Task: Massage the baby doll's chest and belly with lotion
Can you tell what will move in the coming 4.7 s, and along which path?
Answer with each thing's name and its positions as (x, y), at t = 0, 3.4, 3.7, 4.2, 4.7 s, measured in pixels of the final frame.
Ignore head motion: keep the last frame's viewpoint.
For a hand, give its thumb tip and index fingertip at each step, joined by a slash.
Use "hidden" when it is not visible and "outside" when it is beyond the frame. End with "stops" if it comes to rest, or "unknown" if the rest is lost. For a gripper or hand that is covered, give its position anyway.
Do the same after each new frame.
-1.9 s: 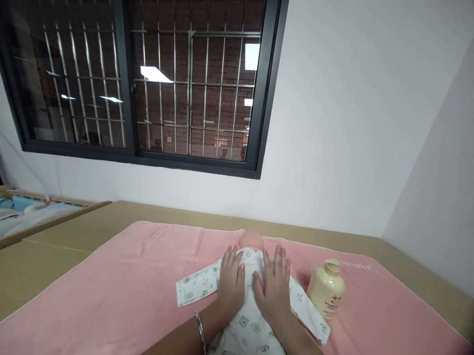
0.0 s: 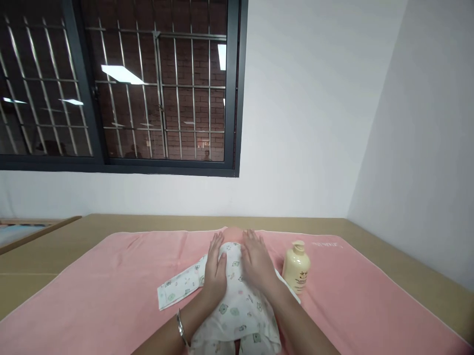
left hand: (224, 249)/(223, 234) (234, 250)/(241, 240) (225, 248)/(226, 240) (224, 257)/(224, 244) (225, 257)/(225, 245)
right hand: (243, 244)/(243, 230) (247, 263)/(255, 234) (225, 270)/(217, 255) (231, 257)/(228, 247) (232, 262)/(235, 249)

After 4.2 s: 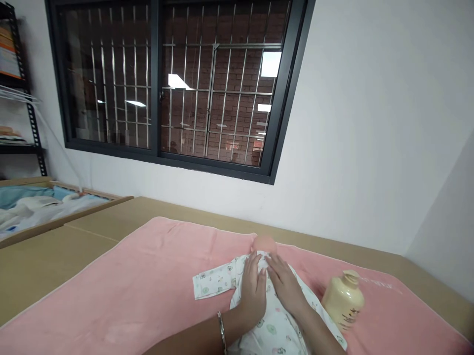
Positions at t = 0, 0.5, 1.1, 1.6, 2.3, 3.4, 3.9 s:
left hand: (260, 269)/(259, 255) (260, 270)/(259, 257) (263, 267)/(260, 257) (261, 270)/(260, 260) (261, 272)/(262, 265) stops
right hand: (266, 271)/(261, 260) (266, 277)/(268, 263) (271, 271)/(271, 259) (268, 273)/(272, 262) (270, 274)/(268, 267) stops

